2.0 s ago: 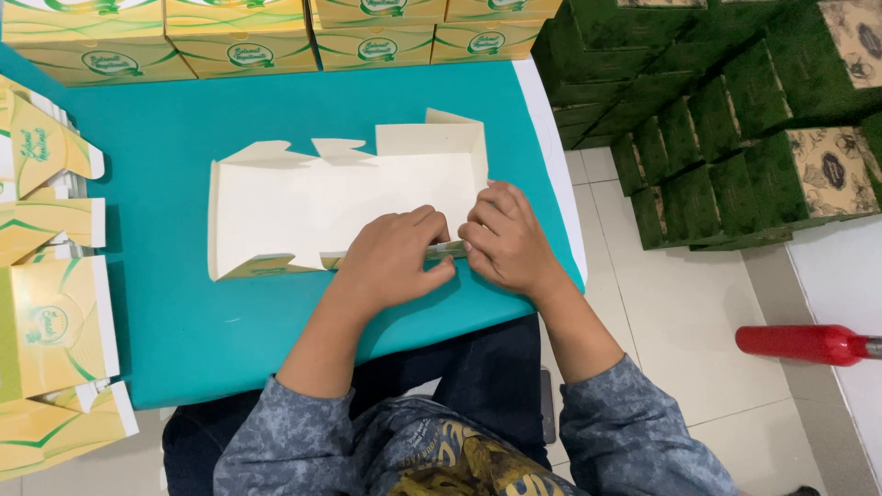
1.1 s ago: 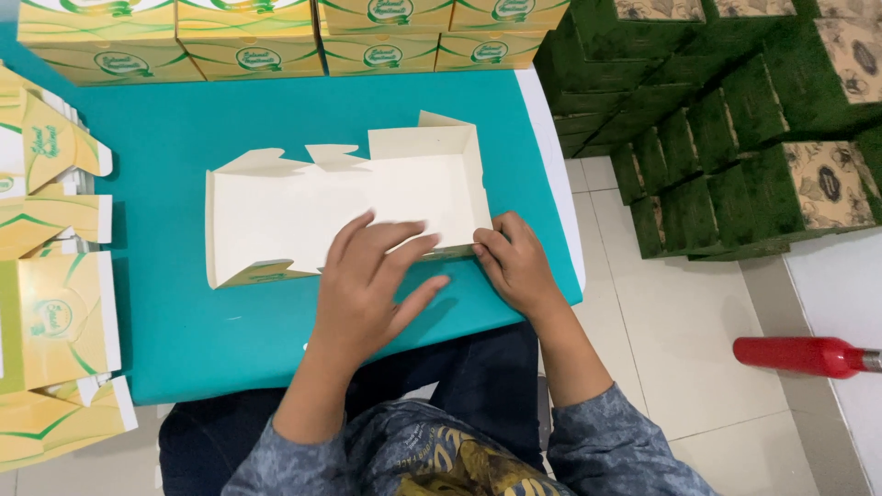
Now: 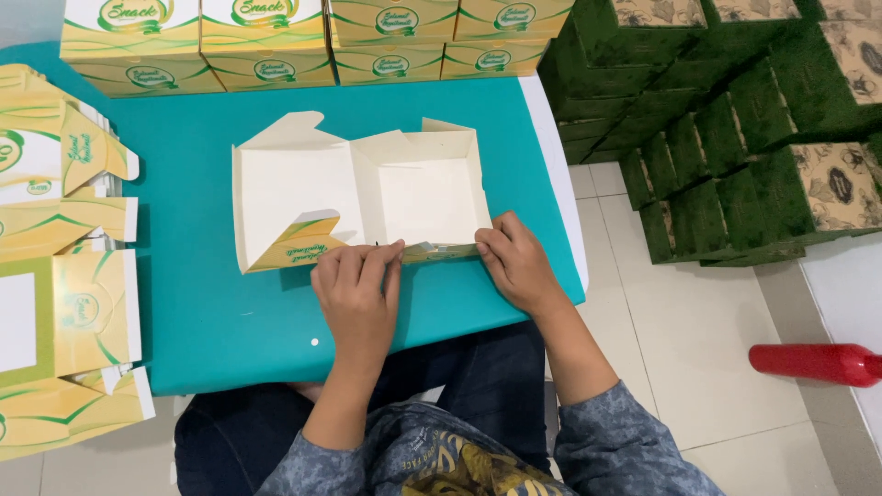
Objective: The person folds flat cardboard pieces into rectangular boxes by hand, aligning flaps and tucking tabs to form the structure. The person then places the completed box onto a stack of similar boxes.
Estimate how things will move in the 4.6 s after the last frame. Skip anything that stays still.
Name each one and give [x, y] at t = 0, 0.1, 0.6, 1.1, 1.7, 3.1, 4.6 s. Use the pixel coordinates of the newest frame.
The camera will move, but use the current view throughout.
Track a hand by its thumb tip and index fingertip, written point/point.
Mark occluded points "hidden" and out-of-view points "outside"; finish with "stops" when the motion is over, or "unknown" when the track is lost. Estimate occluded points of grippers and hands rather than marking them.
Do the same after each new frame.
yellow snack box with hinged lid: [364, 196] [366, 192] [377, 187] [374, 182] [403, 208] [426, 184] [420, 187]
left hand: [394, 248]/[398, 252] [400, 246]/[403, 248] [422, 250]/[424, 250] [429, 260]/[442, 244] [337, 243]/[321, 215] [382, 264]/[384, 257] [364, 263]/[361, 264]
right hand: [480, 242]/[477, 244] [481, 242]/[476, 246] [477, 242]/[475, 243] [500, 236]/[492, 210] [451, 281]/[442, 259] [446, 241]/[447, 235] [431, 259]/[412, 248]

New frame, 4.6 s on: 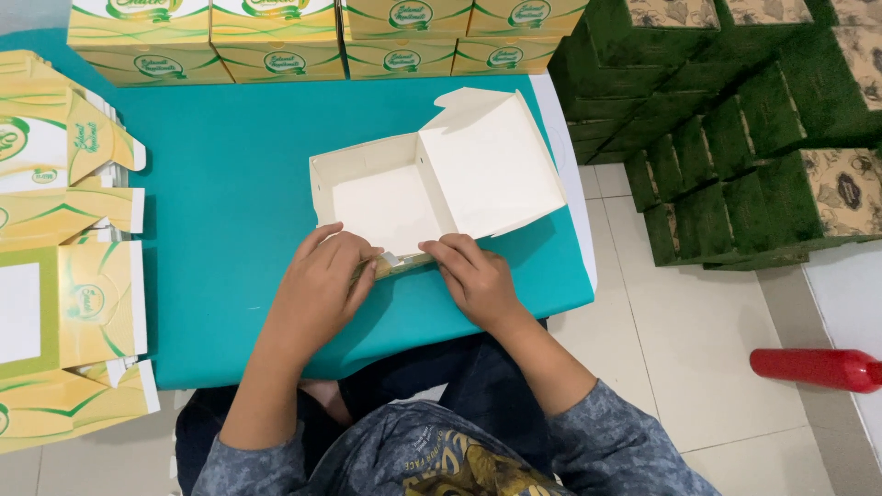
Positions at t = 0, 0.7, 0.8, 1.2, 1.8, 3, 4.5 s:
yellow snack box with hinged lid: [431, 185] [431, 184] [439, 186] [428, 182] [438, 178] [402, 156] [420, 203]
left hand: [374, 260]/[370, 261] [379, 266]/[389, 248] [379, 265]/[396, 248] [387, 276]/[394, 252] [402, 301]/[415, 258] [290, 154]/[329, 136] [360, 191]/[348, 142]
right hand: [441, 257]/[422, 246] [437, 261]/[420, 249] [438, 260]/[421, 247] [439, 260]/[426, 250] [450, 254]/[432, 243] [534, 49]/[471, 63] [497, 183]/[491, 146]

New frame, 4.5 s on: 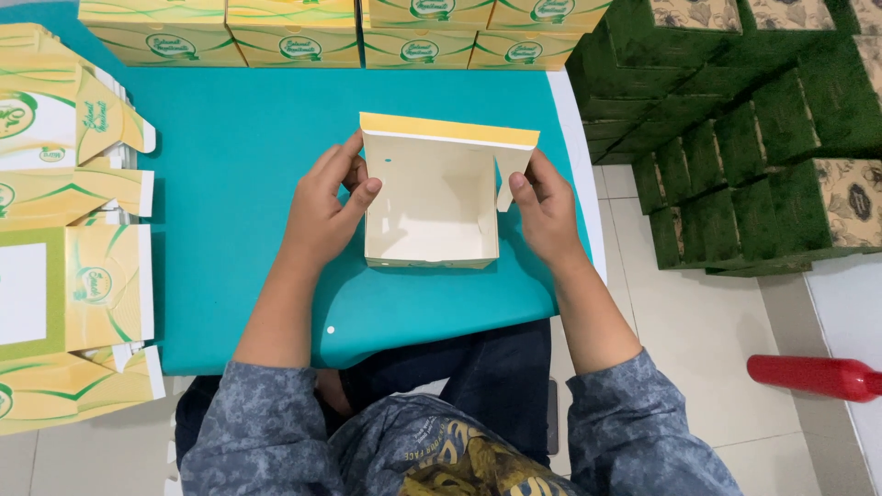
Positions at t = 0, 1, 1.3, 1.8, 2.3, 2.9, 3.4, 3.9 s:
yellow snack box with hinged lid: [436, 193] [432, 195] [430, 199] [436, 200] [433, 201] [431, 204] stops
left hand: [377, 179]/[365, 128] [373, 176]/[365, 128] [375, 181]/[366, 130] [360, 175]/[370, 137] [374, 183]/[369, 139] [357, 174]/[369, 127] [360, 176]/[366, 135] [357, 190]/[368, 135]
right hand: [514, 176]/[509, 139] [511, 194]/[507, 159] [499, 212]/[505, 163] [524, 194]/[513, 169] [525, 194]/[512, 169] [522, 196]/[509, 164] [514, 200]/[504, 166] [514, 190]/[507, 163]

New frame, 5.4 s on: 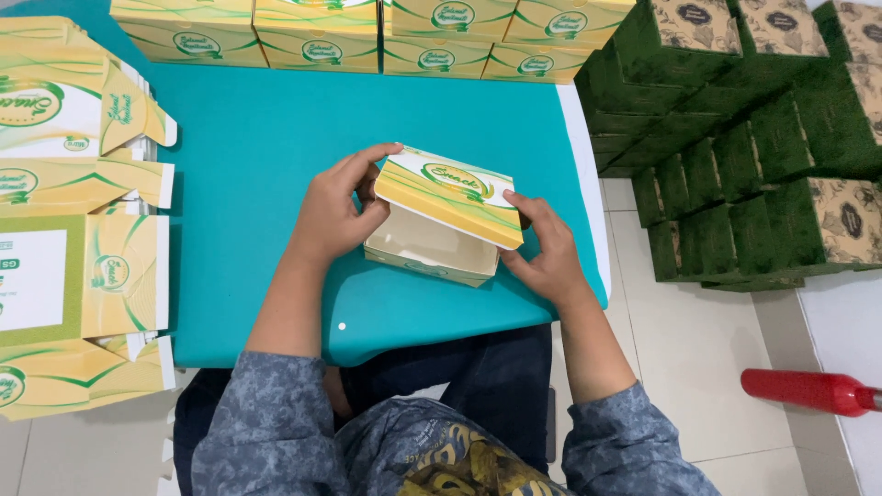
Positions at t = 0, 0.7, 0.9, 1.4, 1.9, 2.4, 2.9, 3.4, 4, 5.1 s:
yellow snack box with hinged lid: [441, 214] [458, 197] [460, 199] [458, 206] [457, 219] [458, 216] [461, 204] [464, 202] stops
left hand: [374, 200]/[396, 147] [363, 201]/[398, 160] [385, 181]/[396, 162] [381, 188]/[370, 139] [378, 190]/[389, 174] [385, 244]/[376, 221] [409, 262]/[408, 256] [416, 260]/[423, 251] [411, 251]/[421, 249] [409, 246]/[412, 244]
right hand: [497, 240]/[506, 192] [525, 230]/[514, 177] [538, 224]/[513, 178] [542, 223]/[511, 184] [539, 229]/[506, 193] [534, 238]/[537, 211] [534, 230]/[525, 225] [526, 239]/[522, 228] [524, 241]/[520, 230] [529, 238]/[518, 235]

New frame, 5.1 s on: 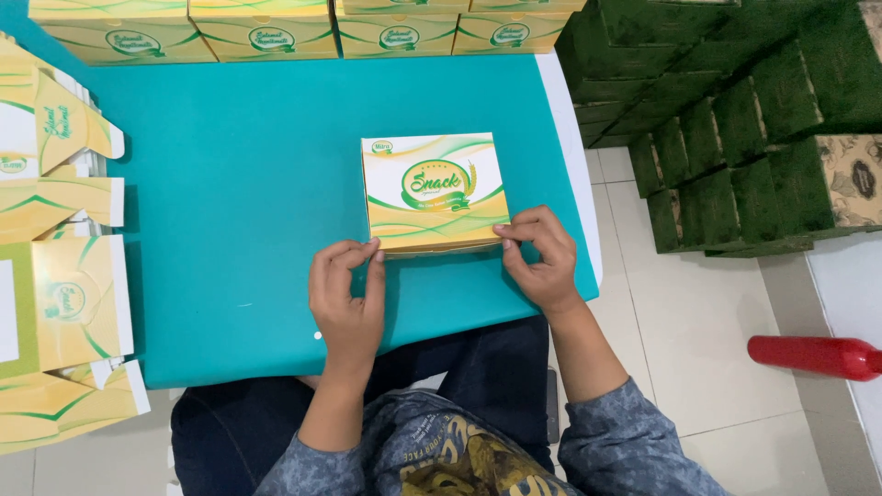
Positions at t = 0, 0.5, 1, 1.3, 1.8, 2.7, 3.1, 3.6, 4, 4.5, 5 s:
yellow snack box with hinged lid: [434, 193] [431, 195] [429, 195] [431, 194] [427, 190] [164, 16] outside outside stops
flat yellow cardboard box blank: [50, 231] [50, 231] [50, 231] [50, 231] [50, 231] [50, 231] [50, 231] [50, 231] [50, 231] [50, 231] outside
left hand: [377, 251]/[379, 248] [370, 254]/[372, 251] [373, 258]/[379, 258] [381, 272]/[373, 253] [391, 268]/[369, 238] [208, 102]/[140, 73] outside outside [270, 197]/[243, 136] [181, 343]/[32, 282] [111, 317]/[93, 287]
right hand: [508, 231]/[495, 230] [503, 234]/[498, 235] [505, 239]/[497, 242] [509, 237]/[505, 224] [481, 240]/[491, 214] [480, 238]/[487, 190] [484, 232]/[485, 196] stops

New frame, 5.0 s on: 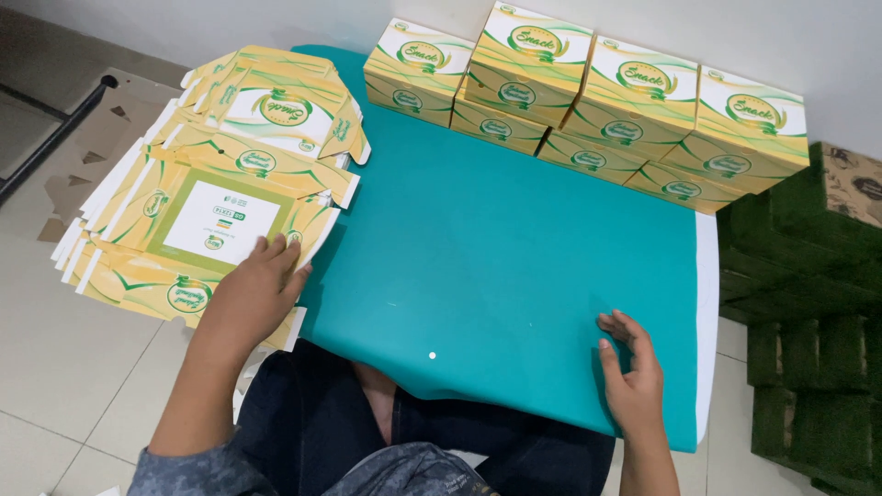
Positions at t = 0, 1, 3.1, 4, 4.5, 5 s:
flat yellow cardboard box blank: [245, 183] [233, 179] hidden [562, 248] [550, 239] [570, 268]
left hand: [307, 270]/[301, 243] [252, 226]/[248, 223] unknown
right hand: [605, 341]/[615, 312] [605, 344]/[619, 313] [323, 285]/[332, 239] [575, 396]/[589, 363] [569, 386]/[569, 365] [568, 396]/[575, 382]

